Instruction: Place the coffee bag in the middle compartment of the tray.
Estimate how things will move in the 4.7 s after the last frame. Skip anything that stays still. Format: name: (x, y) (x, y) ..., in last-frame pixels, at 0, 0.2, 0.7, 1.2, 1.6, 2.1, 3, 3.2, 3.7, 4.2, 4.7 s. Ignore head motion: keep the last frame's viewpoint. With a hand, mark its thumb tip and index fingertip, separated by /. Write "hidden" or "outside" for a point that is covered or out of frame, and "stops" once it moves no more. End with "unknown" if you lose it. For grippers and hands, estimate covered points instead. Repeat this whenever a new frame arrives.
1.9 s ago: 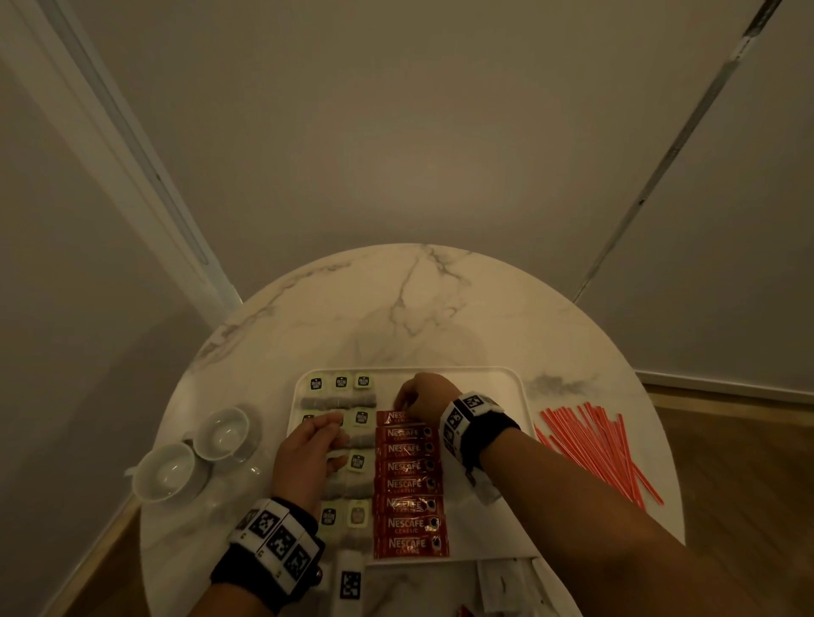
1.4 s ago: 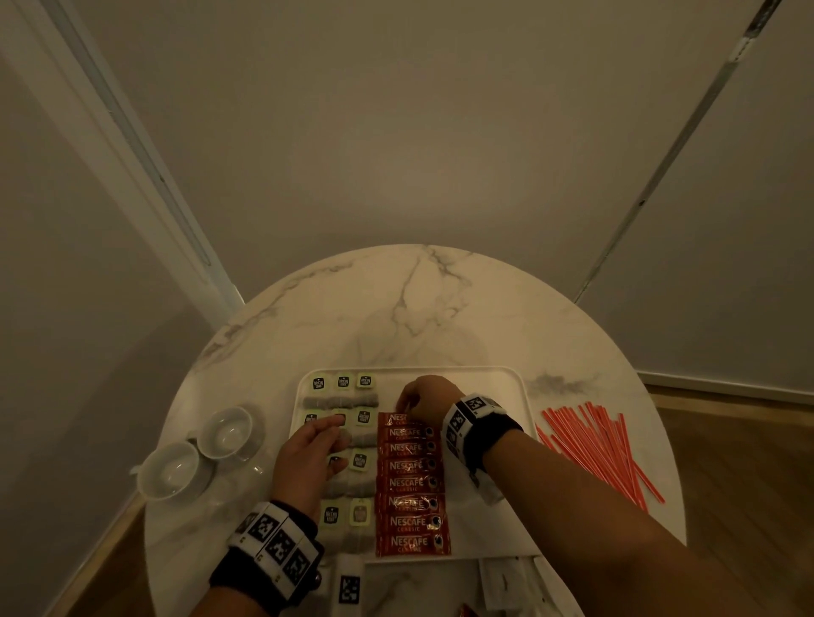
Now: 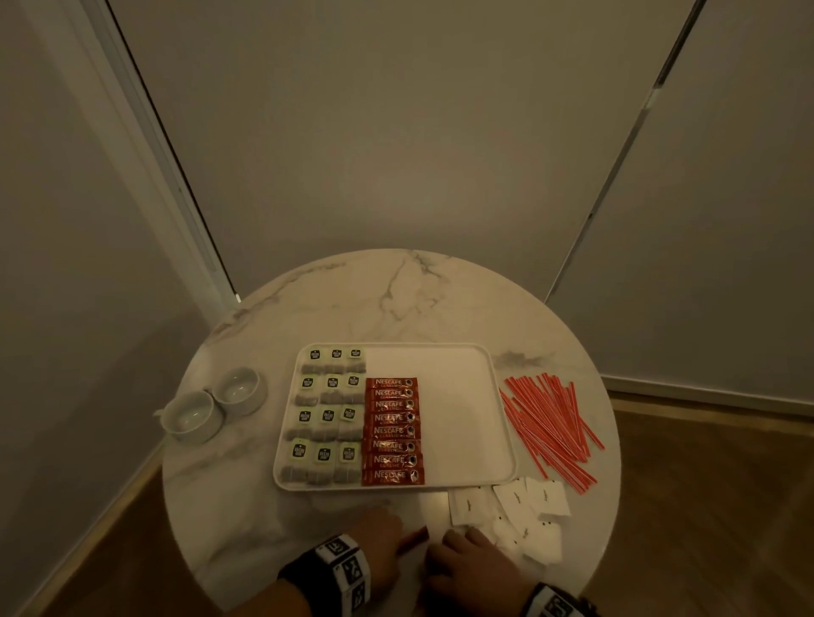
red Nescafe coffee stick: hidden hidden outside outside (401, 616) (408, 504) (386, 388) (376, 365) (373, 336) (385, 350) (383, 358)
red Nescafe coffee stick: (412, 541) (390, 532) (385, 524) (384, 512) (388, 591) (363, 500) (357, 371) (331, 354) (341, 346) (313, 351) (312, 356)
red Nescafe coffee stick: hidden hidden outside outside outside (347, 547) (346, 364) (326, 332) (335, 298) (315, 282) (314, 284)
left hand: (394, 558)/(397, 537) (397, 533)/(396, 527) (400, 498)/(391, 484) (387, 531)/(392, 528) (383, 613)/(383, 575) (375, 518)/(382, 504) (390, 393)/(386, 394) (368, 368)/(362, 379) (365, 349)/(369, 363) (337, 360)/(345, 364) (332, 365)/(344, 369)
right hand: outside/(439, 613) outside/(445, 607) (406, 515)/(397, 505) (426, 542)/(423, 541) (429, 569)/(428, 551) (421, 475)/(420, 489) (398, 411)/(393, 424) (394, 402)/(392, 419) (383, 362)/(376, 354) (397, 359)/(387, 362) (393, 360)/(384, 363)

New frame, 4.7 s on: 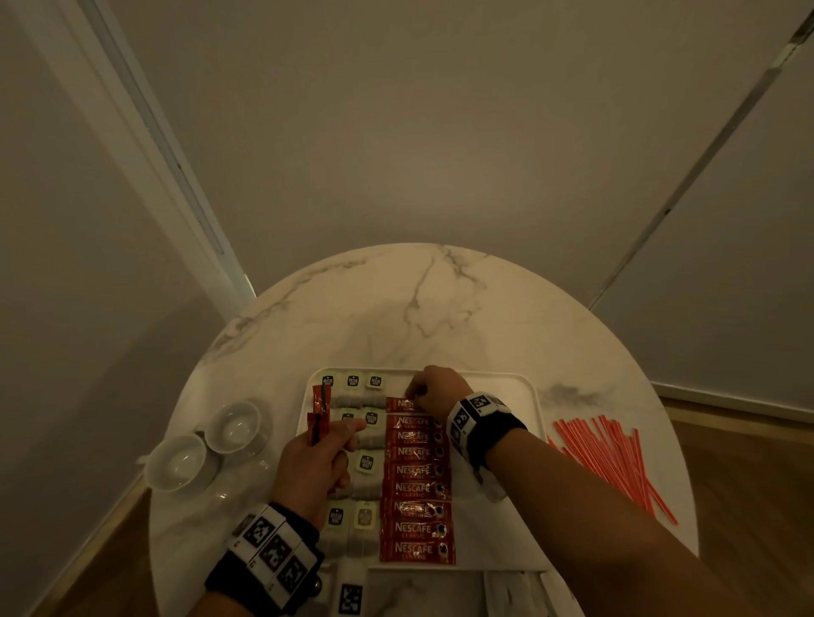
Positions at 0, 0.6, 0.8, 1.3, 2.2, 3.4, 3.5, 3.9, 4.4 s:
red Nescafe coffee stick: (322, 408) (322, 413) (325, 411) (387, 408) (406, 426) (405, 404) (413, 388) (414, 393) (413, 394)
red Nescafe coffee stick: (314, 430) (313, 440) (312, 445) (370, 527) (386, 616) (365, 418) (360, 411) (367, 410) (382, 415)
left hand: (347, 421)/(361, 425) (348, 429)/(360, 432) (351, 426)/(364, 430) (397, 447)/(411, 448) (421, 443)/(419, 454) (392, 398)/(395, 413) (388, 399)/(389, 418) (374, 440)/(372, 438) (380, 439)/(391, 448)
right hand: (419, 395)/(408, 396) (420, 398)/(407, 400) (421, 387)/(412, 386) (397, 403)/(392, 397) (403, 404)/(410, 429) (422, 403)/(417, 397) (427, 386)/(420, 382) stops

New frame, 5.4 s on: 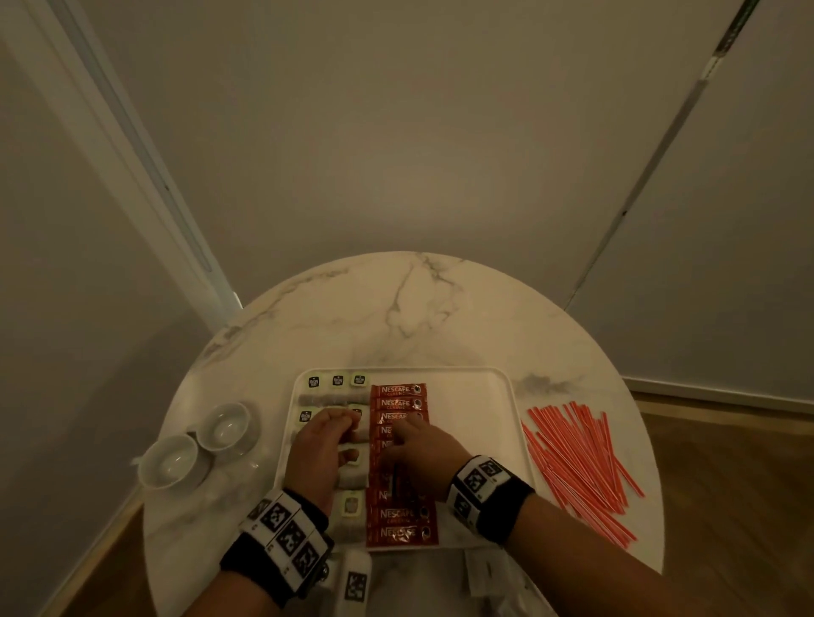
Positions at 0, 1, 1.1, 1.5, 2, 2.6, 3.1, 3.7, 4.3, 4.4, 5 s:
red Nescafe coffee stick: (352, 433) (375, 425) (379, 428) (392, 426) (395, 423) (393, 373) (398, 381) stops
left hand: (347, 419)/(361, 417) (376, 422)/(384, 425) (377, 426)/(386, 427) (370, 408)/(382, 418) (387, 417)/(390, 420) (345, 373)/(360, 373) (342, 395)/(356, 394) (401, 456)/(409, 446) (397, 514)/(407, 483) (395, 514)/(406, 488) (376, 527)/(383, 495)
right hand: (398, 477)/(377, 453) (393, 428)/(391, 445) (397, 432)/(395, 452) (407, 430)/(401, 456) (403, 418)/(400, 427) (409, 372)/(409, 376) (413, 367)/(410, 371) (410, 381)/(400, 367) (411, 405)/(421, 377) (412, 405)/(423, 375) (423, 463)/(450, 442)

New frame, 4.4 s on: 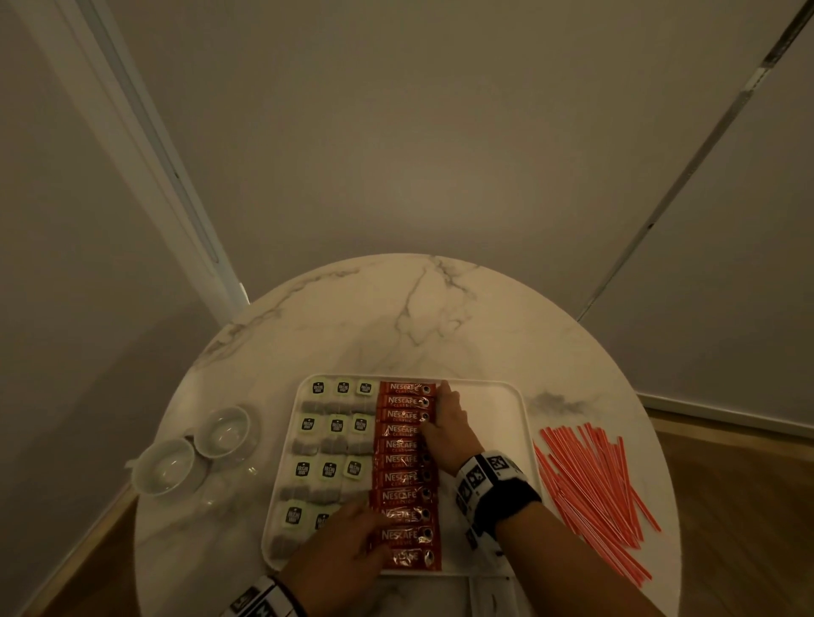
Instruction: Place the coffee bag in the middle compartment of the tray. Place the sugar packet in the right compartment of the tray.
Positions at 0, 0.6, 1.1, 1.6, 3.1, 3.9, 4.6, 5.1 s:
left hand: (399, 540)/(411, 512) (378, 551)/(386, 515) (383, 540)/(379, 488) (384, 541)/(381, 484) (374, 566)/(387, 504) outside outside outside
right hand: (419, 419)/(432, 386) (430, 485)/(458, 461) (414, 538)/(442, 483) (419, 544)/(446, 486) (440, 521)/(474, 451) outside/(522, 567) outside/(551, 567) outside/(570, 587)

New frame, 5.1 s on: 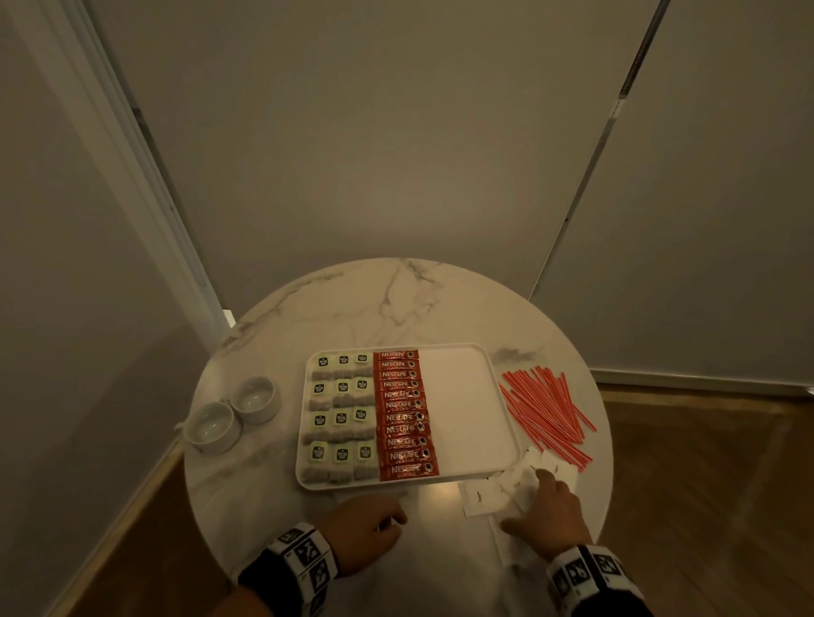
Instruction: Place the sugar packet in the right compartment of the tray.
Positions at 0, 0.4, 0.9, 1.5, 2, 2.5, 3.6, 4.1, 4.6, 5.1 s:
bunch of white sugar packets: (528, 509) (524, 528) (520, 523) (538, 497) (477, 409) (450, 399) (427, 378) (427, 382) (405, 385) (381, 400)
white sugar packet: hidden hidden hidden hidden hidden hidden (457, 384) (454, 383) (446, 370) (448, 360)
left hand: (403, 520)/(411, 513) (385, 529)/(393, 520) (418, 527)/(424, 520) (531, 494)/(513, 441) (496, 413)/(496, 379) (464, 385)/(457, 375) (446, 377)/(442, 384) (446, 384)/(440, 386) (423, 382)/(424, 390) (398, 390)/(401, 391)
right hand: (496, 519)/(535, 470) (515, 548)/(533, 493) (507, 531)/(534, 500) (535, 521)/(527, 500) (483, 407)/(476, 397) (464, 391)/(458, 405) (468, 393)/(456, 395) (457, 379)/(451, 390) (452, 370)/(456, 365) (455, 392)/(439, 371)

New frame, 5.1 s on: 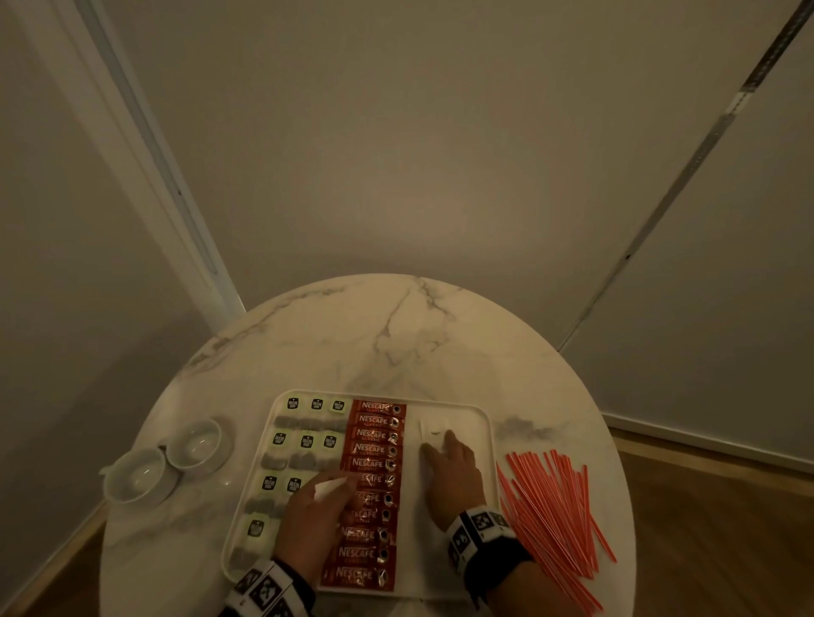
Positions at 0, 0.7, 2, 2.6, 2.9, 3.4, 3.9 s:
bunch of white sugar packets: (331, 489) (317, 501) (322, 508) (387, 494) (384, 494) (379, 494) (339, 503)
white sugar packet: (435, 433) (424, 424) stops
white sugar packet: hidden hidden hidden (418, 509) (426, 490) (441, 488) (443, 474)
left hand: (354, 480)/(359, 479) (342, 494)/(349, 494) (346, 507)/(356, 501) (413, 506)/(409, 486) (416, 503)/(414, 490) (407, 499)/(407, 498) (367, 500)/(372, 504)
right hand: (437, 476)/(424, 440) (421, 458)/(414, 424) (419, 456)/(411, 420) (418, 476)/(416, 499) (426, 467)/(422, 484) (458, 488)/(466, 471) (447, 505)/(433, 460)

